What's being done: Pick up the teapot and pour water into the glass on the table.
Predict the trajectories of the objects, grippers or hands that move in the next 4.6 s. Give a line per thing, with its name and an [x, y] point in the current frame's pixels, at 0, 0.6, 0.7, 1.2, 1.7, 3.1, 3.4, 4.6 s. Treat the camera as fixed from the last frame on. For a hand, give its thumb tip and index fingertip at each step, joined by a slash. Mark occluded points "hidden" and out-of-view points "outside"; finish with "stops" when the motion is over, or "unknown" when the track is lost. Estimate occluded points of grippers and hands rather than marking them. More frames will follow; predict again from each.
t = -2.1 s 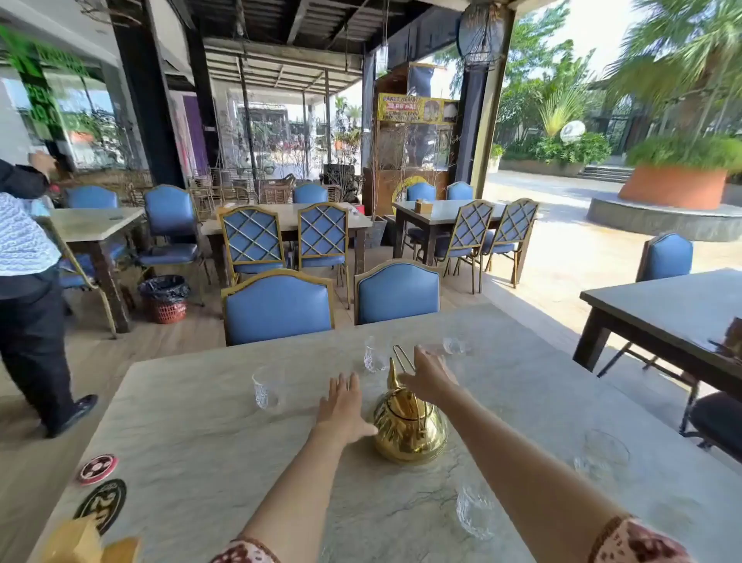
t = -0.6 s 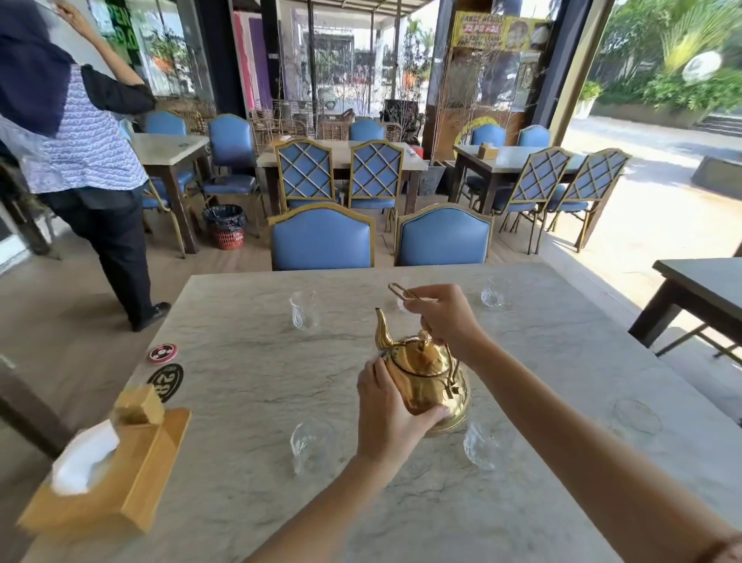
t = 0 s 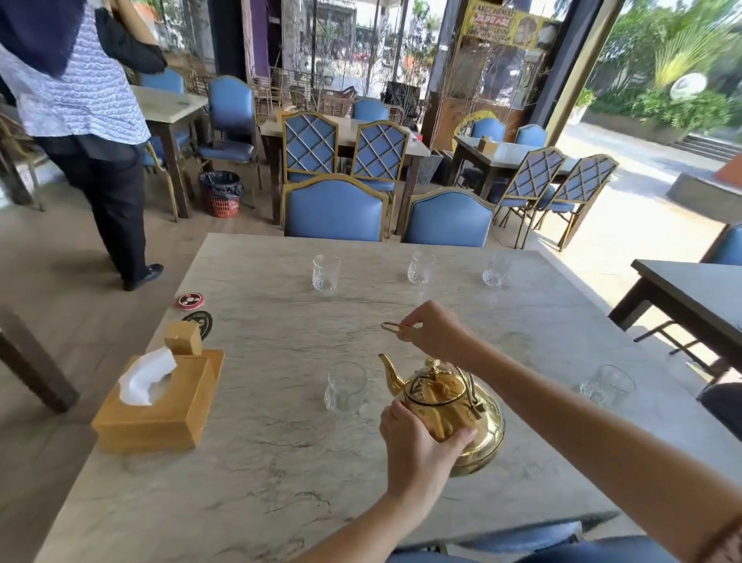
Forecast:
gold metal teapot: [448, 413] [433, 426] [434, 423] [432, 420] [432, 423] [474, 422] [577, 416] [626, 438]
left hand: [479, 429]/[410, 397] [463, 416]/[404, 423] [458, 420]/[398, 419] [453, 404]/[400, 416] [456, 396]/[417, 422] [509, 443]/[425, 380] [616, 441]/[503, 365] [664, 430]/[576, 442]
right hand: [397, 329]/[397, 329] [365, 344]/[377, 341] [365, 342]/[378, 341] [357, 340]/[374, 339] [355, 342]/[373, 345] [453, 316]/[451, 317] [536, 303]/[535, 310] [543, 341]/[553, 348]

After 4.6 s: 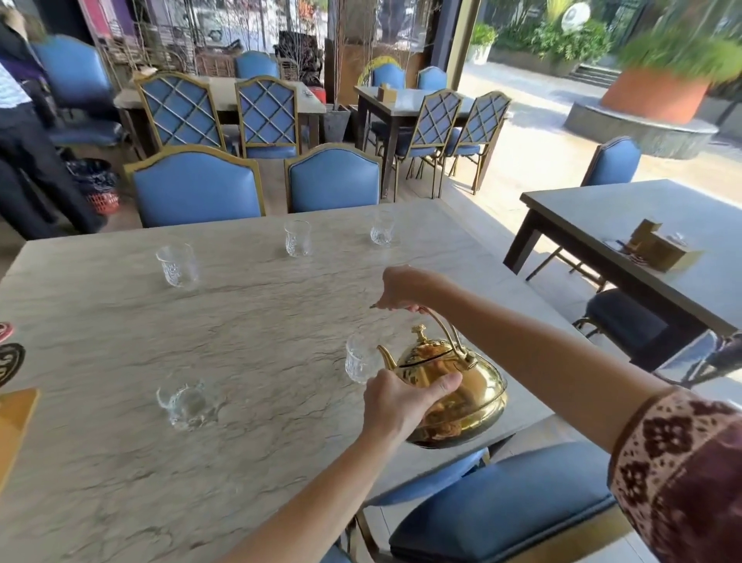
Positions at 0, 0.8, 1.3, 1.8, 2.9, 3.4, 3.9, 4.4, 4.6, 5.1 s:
gold metal teapot: [449, 390] [446, 387] [451, 389] [451, 390] [481, 390] [570, 368] [581, 345] [591, 336] [591, 333] [595, 330]
left hand: [467, 379]/[421, 399] [460, 375]/[414, 401] [465, 373]/[417, 400] [463, 374]/[419, 399] [512, 399]/[436, 358] [615, 357]/[538, 360] [598, 328]/[562, 351] [623, 311]/[563, 343] [625, 307]/[556, 337] [629, 302]/[561, 337]
right hand: [385, 302]/[400, 306] [382, 300]/[398, 309] [382, 300]/[396, 306] [383, 300]/[396, 306] [455, 289]/[465, 298] [520, 286]/[530, 298] [515, 277]/[524, 286] [515, 271]/[522, 280] stops

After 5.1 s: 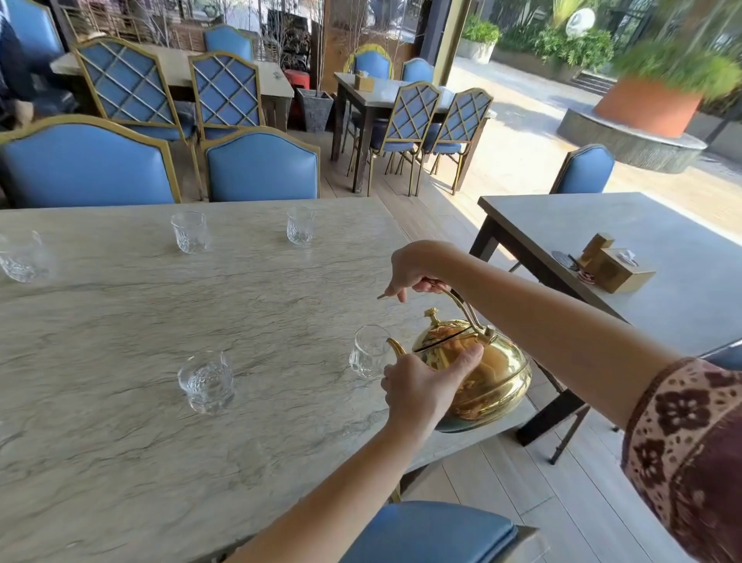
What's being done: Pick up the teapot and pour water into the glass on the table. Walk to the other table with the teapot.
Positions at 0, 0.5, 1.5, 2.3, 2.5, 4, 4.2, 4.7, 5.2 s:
gold metal teapot: [468, 373] [470, 378] [456, 400] [596, 363] [592, 336] [446, 174] [419, 161] [367, 143] [326, 140]
left hand: [487, 349]/[437, 376] [490, 353]/[443, 380] [484, 395]/[415, 389] [602, 391]/[541, 324] [593, 361]/[541, 303] [452, 193]/[409, 173] [426, 177]/[384, 160] [375, 151]/[344, 161] [330, 149]/[314, 163]
right hand: [388, 289]/[406, 296] [393, 292]/[411, 297] [399, 308]/[415, 321] [603, 320]/[591, 316] [607, 305]/[593, 298] [445, 153]/[441, 154] [416, 141]/[410, 143] [367, 127]/[366, 128] [324, 121]/[322, 124]

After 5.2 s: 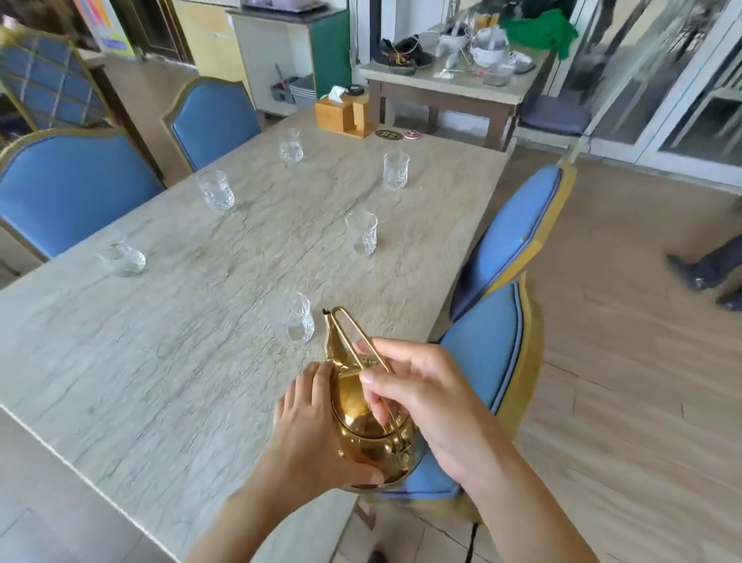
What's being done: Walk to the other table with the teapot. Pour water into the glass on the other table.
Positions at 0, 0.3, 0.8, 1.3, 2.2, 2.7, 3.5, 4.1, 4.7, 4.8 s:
gold metal teapot: [371, 423] [412, 357] [412, 281] [391, 272] [381, 253] [380, 253] [376, 255] [378, 254] [394, 255] [402, 236]
left hand: [388, 476]/[329, 351] [431, 396]/[348, 313] [439, 279]/[357, 290] [406, 253]/[371, 286] [383, 232]/[376, 271] [381, 231]/[378, 269] [377, 228]/[376, 269] [374, 231]/[378, 268] [418, 234]/[359, 268] [426, 218]/[361, 248]
right hand: [361, 374]/[347, 354] [404, 310]/[384, 297] [345, 226]/[353, 233] [301, 238]/[318, 230] [286, 239]/[301, 238] [284, 242]/[288, 243] [272, 252]/[282, 242] [272, 254]/[278, 244] [314, 220]/[333, 217] [325, 193]/[346, 194]

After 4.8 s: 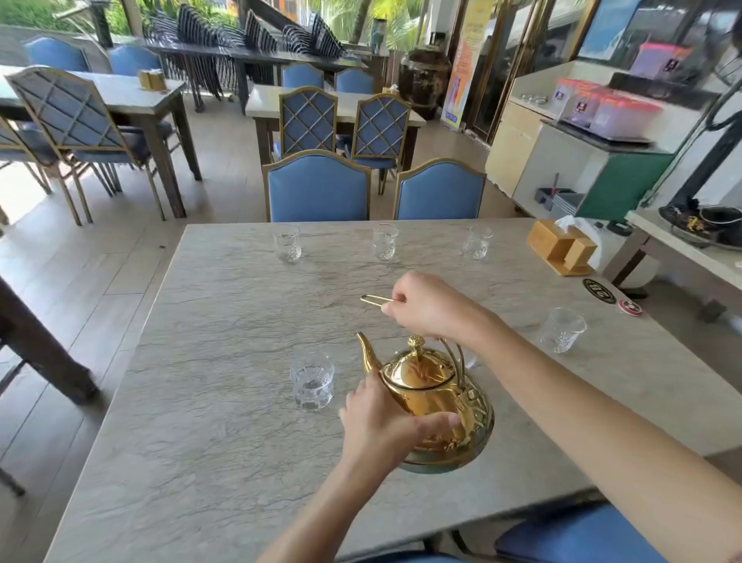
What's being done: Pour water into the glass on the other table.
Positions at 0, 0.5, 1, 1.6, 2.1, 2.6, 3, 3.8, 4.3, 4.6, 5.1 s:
gold metal teapot: [431, 406] [557, 414] [571, 392] [570, 381] [568, 377] [565, 376] [562, 376] [568, 383] [700, 343] [709, 360] [688, 333]
left hand: [467, 413]/[399, 379] [584, 407]/[536, 401] [576, 379]/[554, 393] [572, 357]/[550, 383] [571, 352]/[551, 378] [570, 348]/[553, 373] [567, 348]/[552, 375] [609, 381]/[523, 363] [741, 349]/[633, 341] [734, 352]/[685, 376] [697, 313]/[663, 339]
right hand: [385, 304]/[402, 319] [498, 311]/[497, 314] [498, 308]/[508, 319] [487, 302]/[490, 300] [481, 300]/[484, 297] [476, 302]/[471, 292] [481, 304]/[471, 297] [511, 294]/[522, 299] [640, 248]/[648, 254] [635, 282]/[641, 290] [601, 278]/[618, 279]

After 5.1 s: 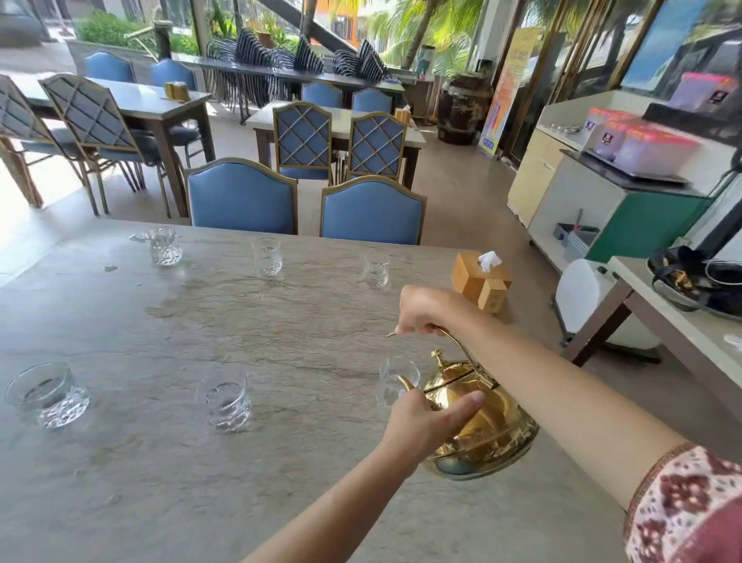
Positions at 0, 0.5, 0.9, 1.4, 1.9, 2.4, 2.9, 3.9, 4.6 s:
gold metal teapot: [475, 417] [479, 404] [481, 400] [484, 397] [485, 399] [484, 401] [480, 398] [377, 399] [243, 317]
left hand: [483, 392]/[444, 419] [483, 374]/[452, 409] [486, 364]/[456, 398] [488, 361]/[460, 393] [487, 363]/[458, 397] [484, 365]/[457, 398] [484, 365]/[454, 400] [385, 420]/[358, 365] [233, 341]/[236, 281]
right hand: [401, 326]/[417, 330] [402, 329]/[413, 328] [401, 327]/[412, 326] [405, 325]/[418, 322] [402, 330]/[413, 327] [402, 331]/[414, 328] [399, 332]/[411, 330] [366, 293]/[371, 300] [248, 259]/[257, 251]

